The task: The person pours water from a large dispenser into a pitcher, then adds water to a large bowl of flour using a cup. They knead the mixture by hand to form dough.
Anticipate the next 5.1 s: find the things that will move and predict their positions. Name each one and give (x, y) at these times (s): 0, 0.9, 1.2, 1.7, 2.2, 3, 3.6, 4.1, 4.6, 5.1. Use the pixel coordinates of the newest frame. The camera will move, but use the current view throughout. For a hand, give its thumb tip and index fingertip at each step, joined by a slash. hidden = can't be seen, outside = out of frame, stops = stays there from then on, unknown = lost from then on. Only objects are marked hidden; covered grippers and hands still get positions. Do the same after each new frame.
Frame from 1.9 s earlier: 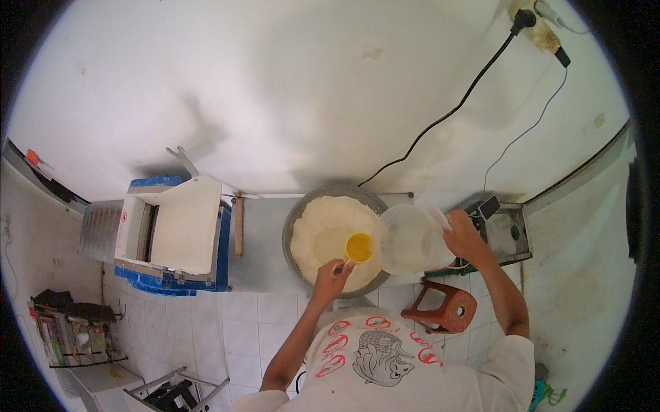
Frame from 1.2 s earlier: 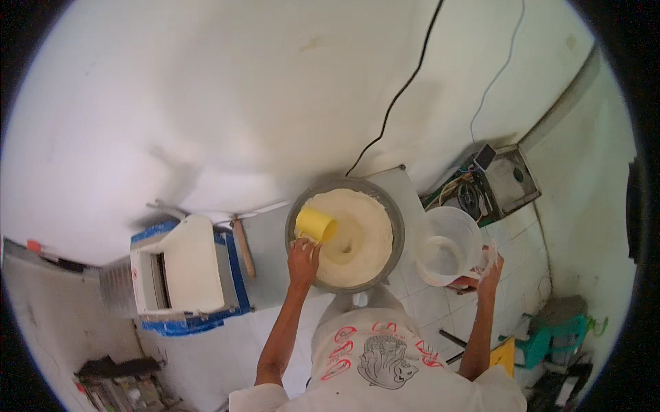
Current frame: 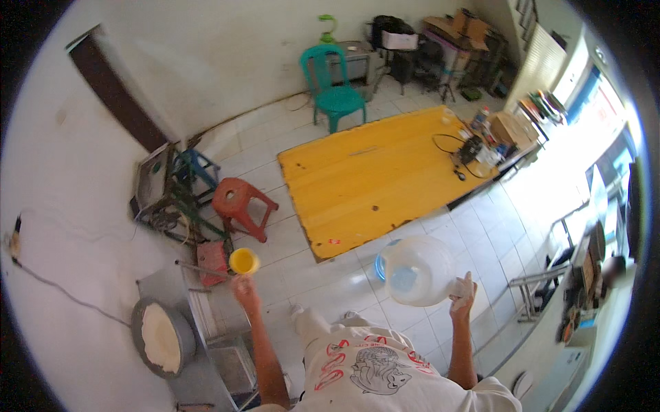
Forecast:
yellow plastic cup: (243, 262) (345, 202) stops
translucent plastic pitcher: (419, 271) (518, 273) (531, 237) (550, 221) (540, 215) (545, 226) (529, 244) (500, 261) (519, 246) (525, 212)
small clear plastic bottle: (489, 158) (489, 158) (489, 158) (489, 159) (493, 159) (483, 200) (461, 249) (432, 273) (462, 248) (506, 202)
blue bottle cap: hidden (503, 149) (503, 149) (498, 150) hidden hidden hidden hidden (455, 251) (494, 204)
left hand: (247, 278)/(242, 275) (408, 192)/(399, 192) (501, 167)/(498, 164) (497, 152)/(498, 149) (502, 153)/(500, 150) (485, 191)/(482, 188) (457, 261)/(453, 260) (424, 264)/(419, 268) (457, 256)/(454, 250) (498, 208)/(492, 205)
right hand: (459, 284)/(461, 275) (542, 296)/(535, 297) (549, 252)/(545, 253) (566, 237)/(561, 241) (556, 231)/(554, 236) (563, 242)/(561, 245) (543, 257)/(546, 254) (516, 276)/(510, 274) (532, 260)/(528, 264) (541, 221)/(537, 225)

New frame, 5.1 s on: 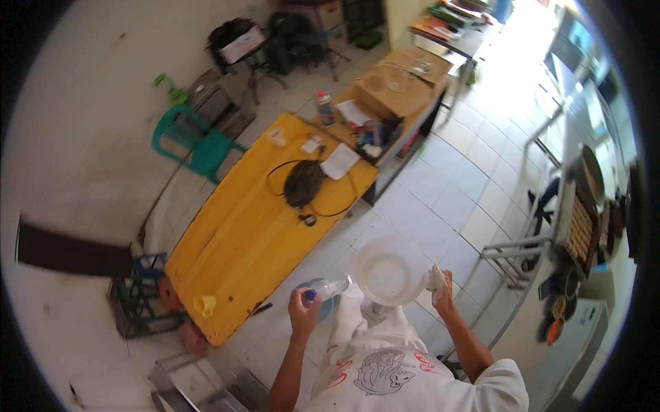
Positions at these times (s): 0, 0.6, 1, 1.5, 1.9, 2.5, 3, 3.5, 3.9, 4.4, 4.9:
translucent plastic pitcher: (390, 271) (250, 222) (242, 212) (245, 214) (245, 214) (245, 214) (245, 214) (245, 214) (245, 214) (250, 210) (274, 211)
small clear plastic bottle: (328, 287) (233, 288) (246, 256) (256, 252) (249, 250) (248, 253) (254, 253) (259, 260) (248, 261) stops
blue bottle cap: (309, 296) (224, 289) (236, 258) (239, 253) (237, 252) (237, 259) (235, 258) (233, 257) (227, 260) (239, 282) (241, 284)
left hand: (319, 296)/(310, 295) (233, 289)/(224, 285) (244, 262)/(237, 258) (243, 258)/(241, 252) (242, 258)/(236, 253) (242, 260)/(234, 257) (243, 255)/(237, 254) (241, 253)/(233, 257) (234, 254)/(230, 258) (244, 281)/(238, 280) (262, 263)/(241, 257)
right hand: (432, 270)/(425, 277) (272, 225)/(275, 224) (260, 215)/(264, 210) (266, 261)/(260, 244) (246, 263)/(239, 249) (249, 267)/(242, 255) (245, 263)/(239, 257) (276, 267)/(273, 250) (271, 262)/(267, 242) (267, 213)/(273, 206) (291, 212)/(291, 214)

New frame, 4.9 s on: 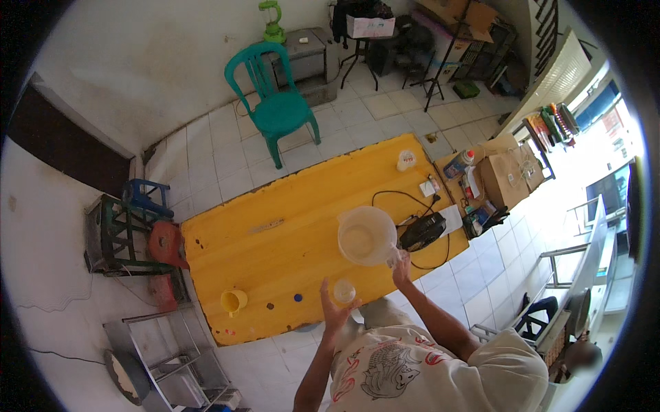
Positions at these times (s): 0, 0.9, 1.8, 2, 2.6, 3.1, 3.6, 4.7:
translucent plastic pitcher: (367, 236) (390, 230) (381, 248) (380, 251) (381, 258) (382, 257) (385, 259) (388, 257)
small clear plastic bottle: (343, 291) (333, 308) stops
left hand: (358, 299)/(331, 282) (350, 309)/(326, 299) (344, 322)/(323, 304) (346, 320)/(325, 303) stops
right hand: (397, 252)/(392, 252) (427, 200)/(424, 176) (415, 239)/(384, 227) (409, 255)/(401, 219) (402, 272)/(418, 230) (402, 274)/(416, 231) (407, 278)/(419, 232) (411, 281)/(423, 226)

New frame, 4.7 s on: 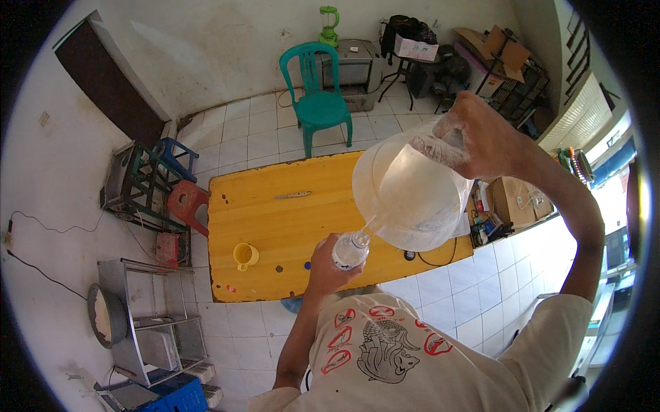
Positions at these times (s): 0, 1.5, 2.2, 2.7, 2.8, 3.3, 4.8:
left hand: (364, 262)/(351, 241) (364, 261)/(351, 241) (362, 261)/(352, 241) (364, 261)/(351, 240) (364, 261)/(351, 240) (364, 260)/(352, 241) (355, 254)/(339, 233)
right hand: (433, 175)/(441, 140) (425, 158)/(444, 134) (430, 163)/(447, 136) (429, 159)/(448, 134) (428, 158)/(447, 134) (432, 166)/(451, 133) (452, 167)/(453, 152)

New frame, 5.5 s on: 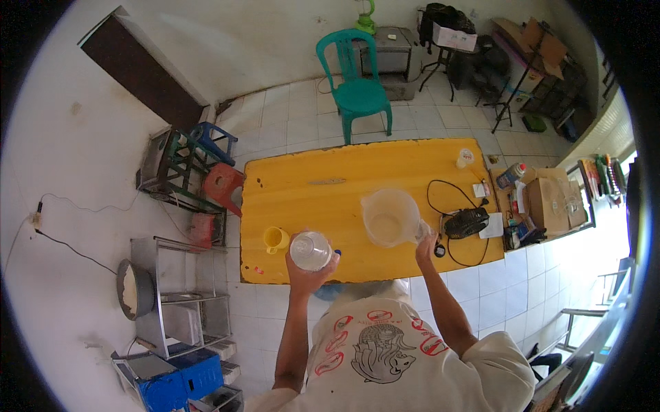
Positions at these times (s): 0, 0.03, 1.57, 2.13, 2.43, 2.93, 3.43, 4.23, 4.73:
small clear plastic bottle: (310, 251) (308, 251) (315, 257) (348, 253) (373, 262) (462, 333) outside (558, 386) (599, 340)
blue bottle cap: (338, 252) (338, 252) (299, 253) (325, 260) (369, 270) (502, 367) outside (563, 391) (602, 343)
left hand: (338, 258)/(316, 238) (336, 257)/(313, 238) (336, 269)/(313, 243) (365, 273)/(353, 231) (383, 293)/(385, 247) (454, 361)/(478, 326) outside (553, 393)/(561, 384) (595, 347)/(599, 340)
right hand: (427, 228)/(425, 223) (426, 228)/(424, 223) (328, 253)/(306, 234) (348, 271)/(330, 253) (401, 280)/(395, 262) (516, 379)/(526, 367) outside unknown

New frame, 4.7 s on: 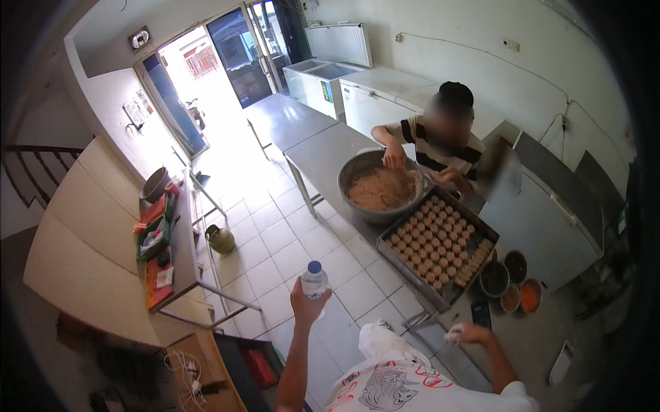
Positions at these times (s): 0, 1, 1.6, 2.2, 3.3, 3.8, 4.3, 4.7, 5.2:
small clear plastic bottle: (315, 281) (333, 135) (334, 140) hidden hidden hidden hidden hidden hidden
blue bottle cap: (315, 267) (336, 127) (336, 130) hidden hidden hidden hidden hidden hidden
left hand: (329, 288)/(314, 279) (338, 136)/(331, 131) (333, 152)/(318, 152) outside outside unknown
right hand: (447, 339)/(449, 341) (369, 224)/(374, 231) (374, 327)/(378, 331) outside unknown

